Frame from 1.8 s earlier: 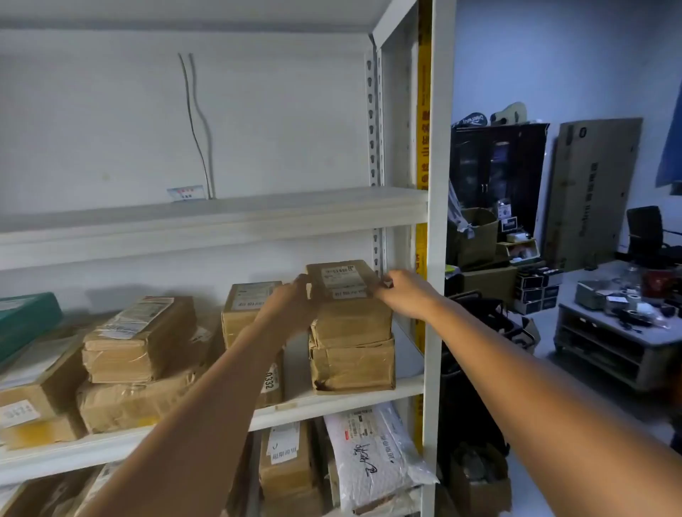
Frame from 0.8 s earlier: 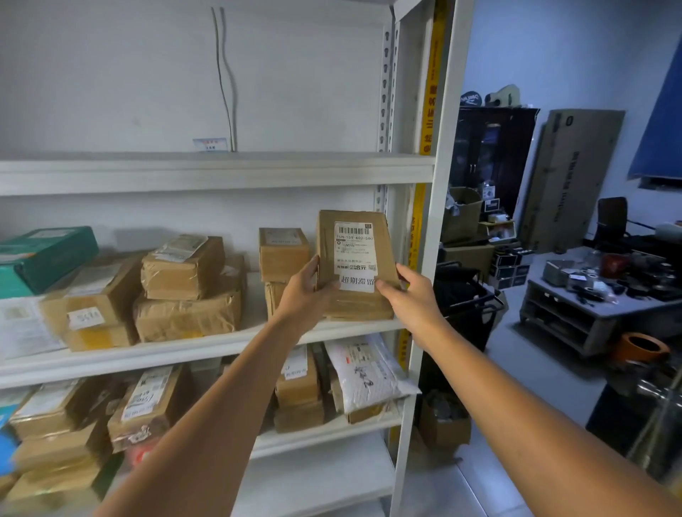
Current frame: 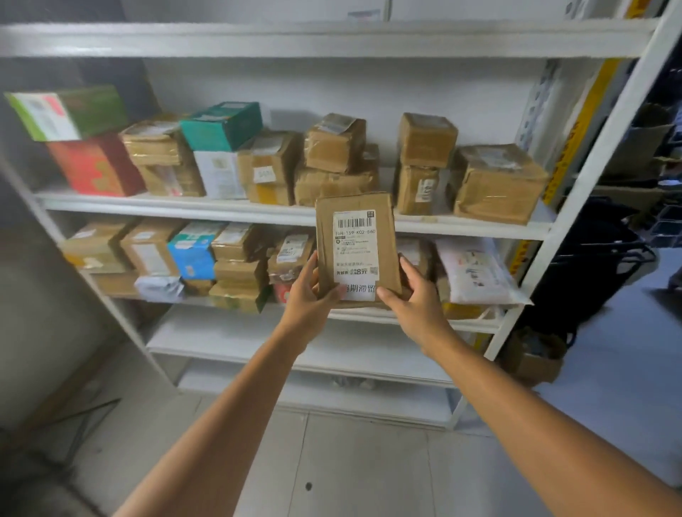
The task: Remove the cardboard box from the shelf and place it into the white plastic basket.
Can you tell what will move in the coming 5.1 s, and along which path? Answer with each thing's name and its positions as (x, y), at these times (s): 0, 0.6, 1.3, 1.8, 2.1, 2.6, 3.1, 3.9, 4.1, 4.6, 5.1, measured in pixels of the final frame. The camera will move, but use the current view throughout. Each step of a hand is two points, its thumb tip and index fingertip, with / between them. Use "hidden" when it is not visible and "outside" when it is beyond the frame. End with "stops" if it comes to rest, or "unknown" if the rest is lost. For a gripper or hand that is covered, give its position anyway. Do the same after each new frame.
flat cardboard box with white label: (357, 249) (176, 282) outside outside outside hidden hidden hidden hidden hidden hidden
left hand: (344, 291)/(331, 252) (186, 319)/(142, 297) outside outside unknown
right hand: (376, 291)/(395, 254) (217, 297)/(206, 267) (187, 510)/(121, 489) outside outside unknown

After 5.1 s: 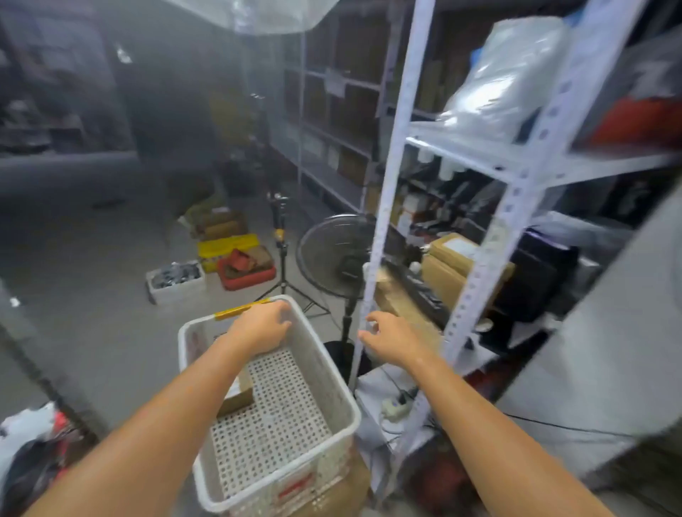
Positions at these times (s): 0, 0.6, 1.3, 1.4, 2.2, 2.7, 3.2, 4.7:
left hand: (290, 320)/(289, 306) outside unknown
right hand: (358, 330)/(367, 318) outside unknown

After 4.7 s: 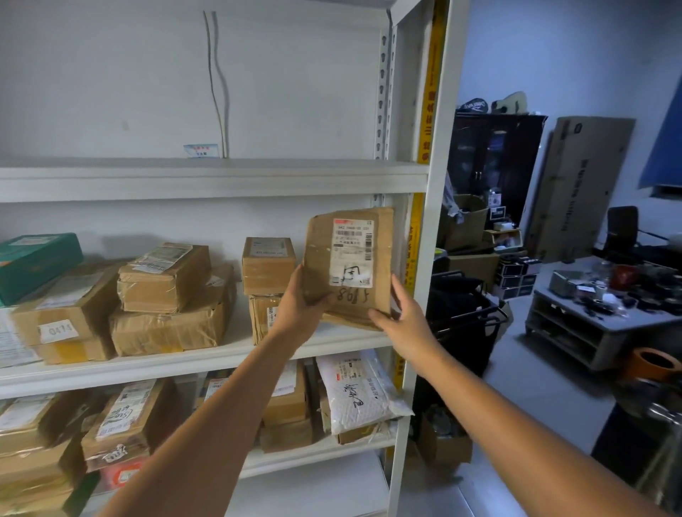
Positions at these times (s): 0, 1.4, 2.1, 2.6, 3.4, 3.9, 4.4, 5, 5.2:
large worn cardboard box with handwriting: (348, 267) (363, 291) (368, 292) (368, 292) (368, 292) hidden hidden hidden hidden
small cardboard box with white label: (269, 265) (269, 265) (269, 265) (269, 262) (210, 319) outside hidden hidden hidden
left hand: (335, 297)/(315, 265) (353, 288)/(349, 282) (252, 310)/(245, 298) (247, 279)/(248, 264) (147, 377)/(137, 355) outside unknown
right hand: (367, 314)/(386, 268) (389, 288)/(389, 281) (334, 277)/(341, 264) (278, 244)/(280, 253) (223, 314)/(224, 303) outside unknown

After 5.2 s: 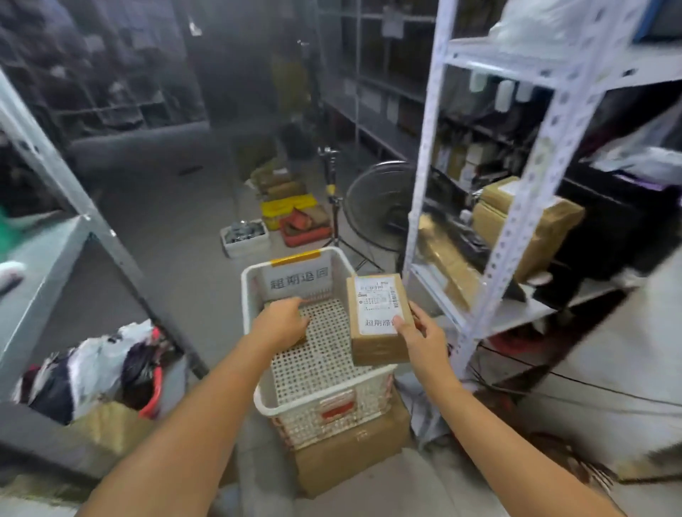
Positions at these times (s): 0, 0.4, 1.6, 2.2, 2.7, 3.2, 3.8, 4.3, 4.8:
small cardboard box with white label: (379, 319) (334, 295) (310, 308) stops
left hand: (309, 314)/(305, 300) (287, 304)/(284, 295) (292, 308)/(289, 300) (285, 276)/(283, 272) (293, 257)/(291, 250) (492, 297)/(487, 279) outside unknown
right hand: (394, 316)/(401, 298) (342, 288)/(347, 277) (314, 307)/(316, 299) (316, 272)/(323, 270) (343, 247)/(355, 244) (615, 325)/(615, 317) unknown

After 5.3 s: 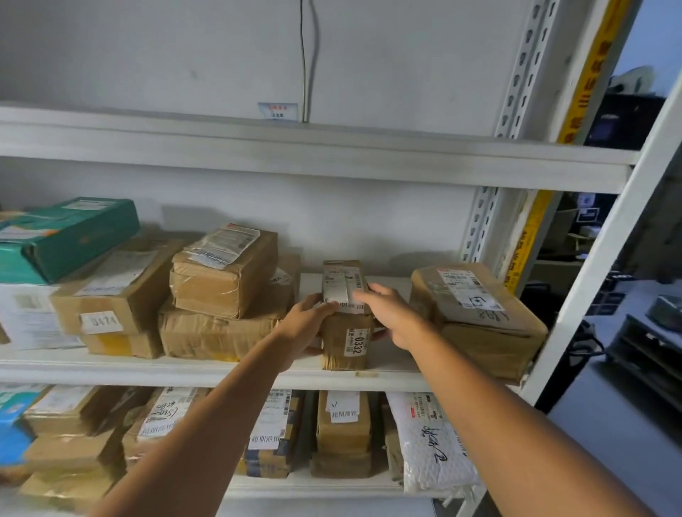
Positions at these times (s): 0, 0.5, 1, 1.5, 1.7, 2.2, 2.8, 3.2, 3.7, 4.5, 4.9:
narrow taped cardboard box: (346, 314) (348, 330) (292, 471) outside outside hidden hidden hidden hidden hidden hidden
left hand: (336, 306)/(335, 299) (339, 350)/(324, 317) outside/(262, 467) outside unknown
right hand: (352, 290)/(351, 289) (357, 324)/(368, 296) (307, 468)/(309, 408) outside outside unknown

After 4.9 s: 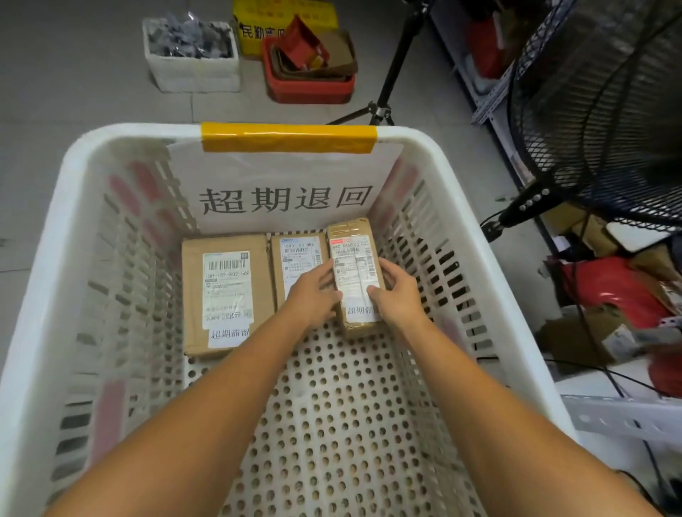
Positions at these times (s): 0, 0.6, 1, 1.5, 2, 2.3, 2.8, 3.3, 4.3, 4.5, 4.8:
left hand: (341, 297)/(333, 259) (272, 278)/(276, 238) unknown
right hand: (374, 292)/(376, 260) (464, 303)/(457, 276) unknown

